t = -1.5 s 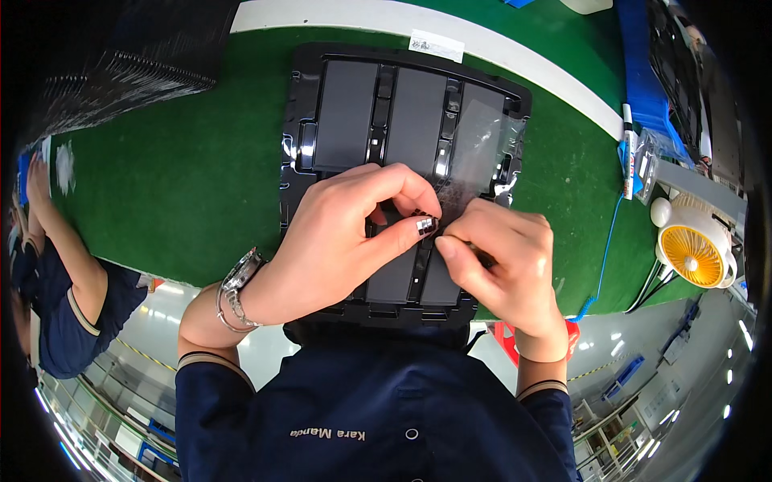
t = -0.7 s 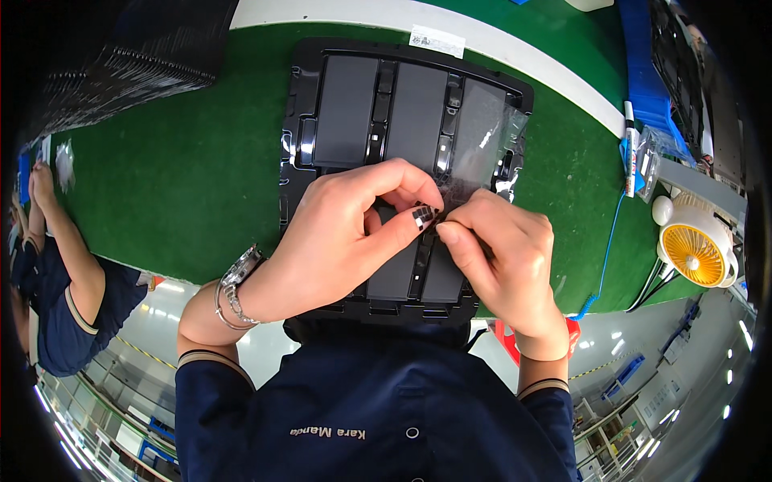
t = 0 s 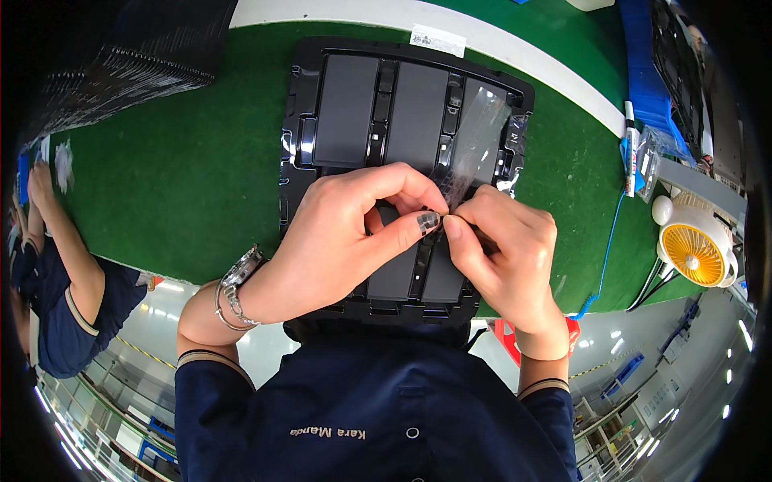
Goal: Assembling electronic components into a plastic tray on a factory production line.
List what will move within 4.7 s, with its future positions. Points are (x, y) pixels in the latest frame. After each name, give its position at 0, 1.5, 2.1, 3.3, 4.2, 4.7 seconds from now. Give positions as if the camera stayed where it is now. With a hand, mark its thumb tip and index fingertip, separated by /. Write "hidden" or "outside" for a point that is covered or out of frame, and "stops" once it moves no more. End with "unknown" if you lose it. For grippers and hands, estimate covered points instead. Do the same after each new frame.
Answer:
clear plastic film sheet: (476, 145) (479, 142) (487, 152) (484, 147) (579, 130) (579, 130)
left hand: (421, 219)/(427, 208) (423, 219)/(425, 211) (424, 224)/(427, 217) (424, 222)/(433, 211) (340, 177)/(363, 138) (349, 111)/(371, 63)

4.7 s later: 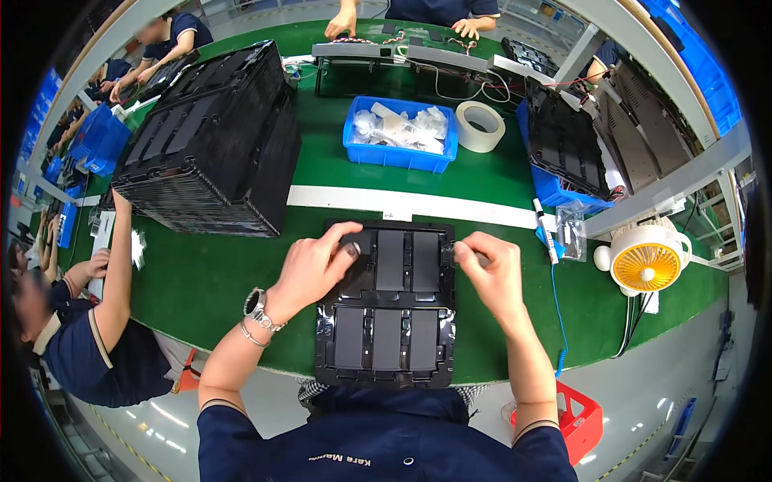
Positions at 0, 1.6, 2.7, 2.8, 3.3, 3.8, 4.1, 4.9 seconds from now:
dark rectangular display panel: (355, 257) (375, 270) (382, 277) (382, 276) (381, 276) (379, 275) (370, 264) (309, 367)
small black adhesive strip: hidden (402, 295) (403, 301) (402, 300) (402, 298) (401, 300) (392, 316) (356, 373)
left hand: (353, 255)/(362, 230) (383, 308)/(393, 292) (380, 318)/(393, 300) (380, 318)/(392, 299) (379, 318)/(391, 299) (381, 314)/(391, 296) (384, 299)/(394, 282) (340, 389)/(329, 363)
right hand: (458, 246)/(463, 254) (403, 294)/(405, 300) (407, 298)/(410, 307) (404, 299)/(407, 304) (404, 299)/(407, 304) (402, 299)/(407, 304) (416, 278)/(422, 288) (345, 386)/(344, 382)

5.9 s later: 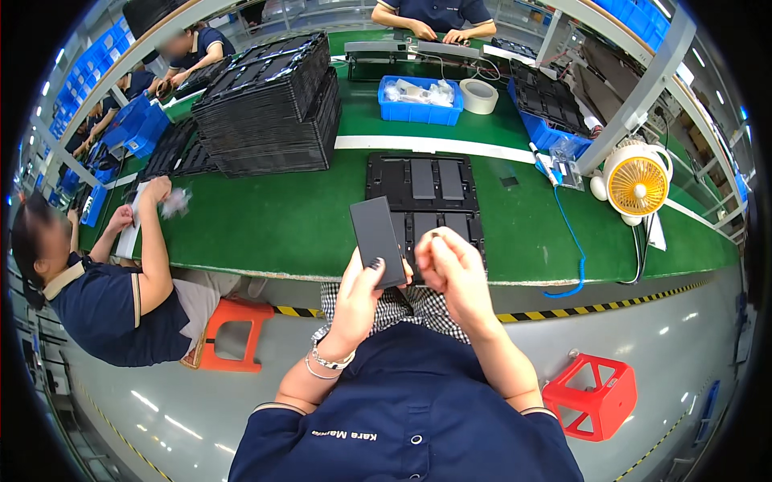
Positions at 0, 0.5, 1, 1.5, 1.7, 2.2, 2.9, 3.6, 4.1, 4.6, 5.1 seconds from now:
dark rectangular display panel: (378, 241) (392, 177) (393, 170) stops
small black adhesive strip: (434, 237) (466, 195) hidden hidden hidden (440, 195) (439, 199) (439, 202) (449, 192) (459, 182) (457, 185)
left hand: (381, 260)/(393, 247) (383, 193)/(378, 162) (390, 214)/(399, 180) (403, 200)/(404, 185) (414, 198)/(414, 191) (434, 195)/(432, 192) (430, 204)/(427, 193) (426, 207)/(425, 195) (425, 205)/(424, 195) (419, 204)/(423, 181) (428, 186)/(424, 170)
right hand: (433, 239)/(422, 252) (461, 199)/(454, 205) (438, 176)/(435, 181) (438, 190)/(437, 196) (435, 194)/(435, 199) (441, 196)/(441, 198) (437, 199)/(438, 204) (438, 201)/(438, 208) (443, 202)/(449, 203) (459, 179)/(461, 193) (457, 183)/(459, 191)

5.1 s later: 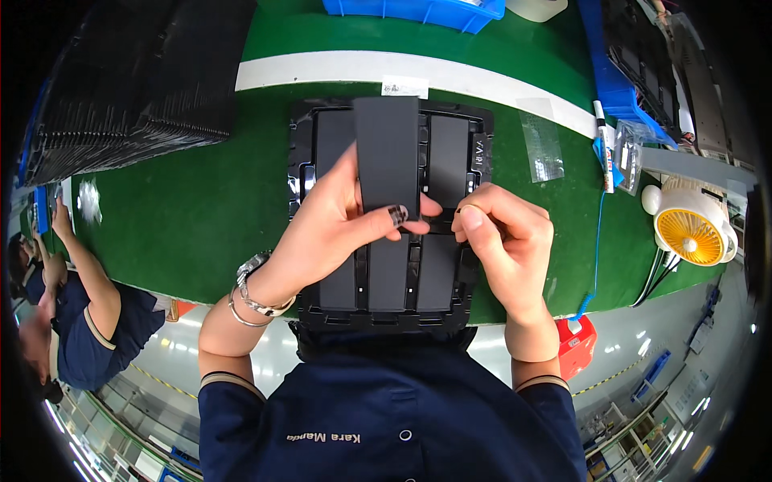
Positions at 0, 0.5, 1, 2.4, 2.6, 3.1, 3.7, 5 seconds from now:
dark rectangular display panel: (388, 158) (380, 178) (384, 183) (384, 187) (368, 190) (354, 183) (355, 151) (368, 111)
small black adhesive strip: (458, 211) (439, 218) (421, 222) hidden hidden hidden hidden hidden
left hand: (399, 204)/(400, 140) (404, 230)/(418, 207) (403, 240)/(412, 220) (402, 238)/(411, 221) (390, 239)/(403, 219) (378, 230)/(389, 213) (383, 191)/(394, 172) (394, 161)/(403, 137)
right hand: (458, 211)/(459, 221) (441, 218)/(442, 226) (428, 223)/(427, 235) (421, 220)/(440, 222) (431, 217)/(445, 212) (444, 206)/(453, 208) (437, 199)/(444, 201) (476, 145)/(478, 150)

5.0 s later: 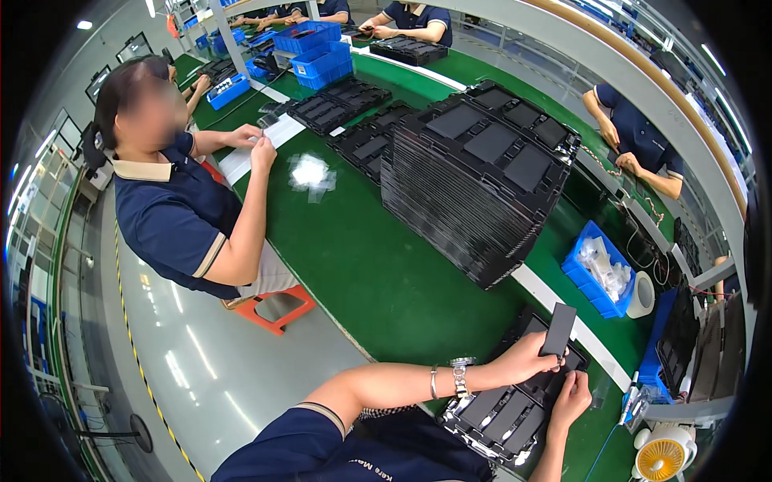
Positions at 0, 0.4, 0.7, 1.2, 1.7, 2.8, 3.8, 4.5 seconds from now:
dark rectangular display panel: (557, 333) (554, 331) (553, 337) (552, 341) (550, 334) (543, 349) stops
left hand: (557, 361)/(564, 353) (554, 358)/(560, 350) (550, 366)/(558, 358) (552, 365)/(553, 346) (548, 360)/(550, 336) (520, 374)/(547, 352) (529, 391)/(533, 385) (530, 393)/(534, 386)
right hand: (574, 373)/(571, 376) (564, 370)/(563, 374) (573, 381)/(566, 385) (583, 379)/(573, 385) (570, 380)/(563, 383) (564, 383)/(559, 386) (540, 393)/(535, 394) (536, 395)/(533, 399)

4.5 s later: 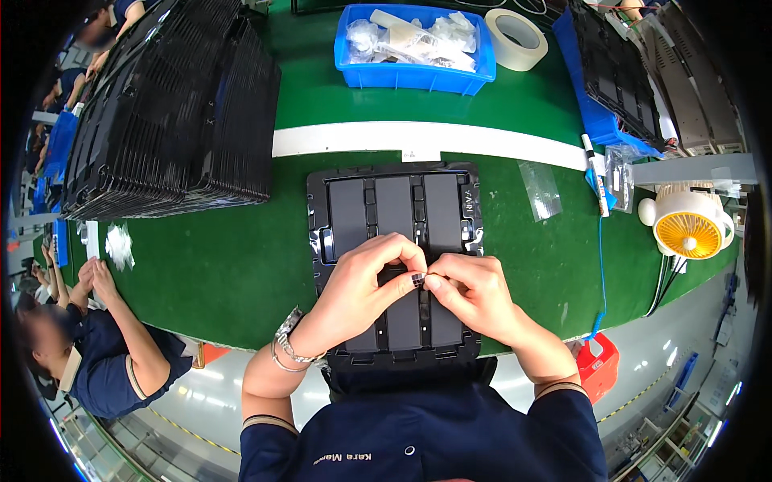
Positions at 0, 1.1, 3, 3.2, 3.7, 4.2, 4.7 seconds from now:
left hand: (418, 280)/(414, 269) (459, 254)/(455, 221) (458, 243)/(458, 218) (455, 235)/(456, 222) (457, 240)/(458, 216) (473, 244)/(463, 213) (449, 202)/(439, 168)
right hand: (427, 279)/(431, 281) (503, 213)/(500, 239) (504, 199)/(502, 225) (504, 197)/(502, 223) (505, 198)/(502, 224) (505, 200)/(502, 225) (503, 206)/(498, 228)

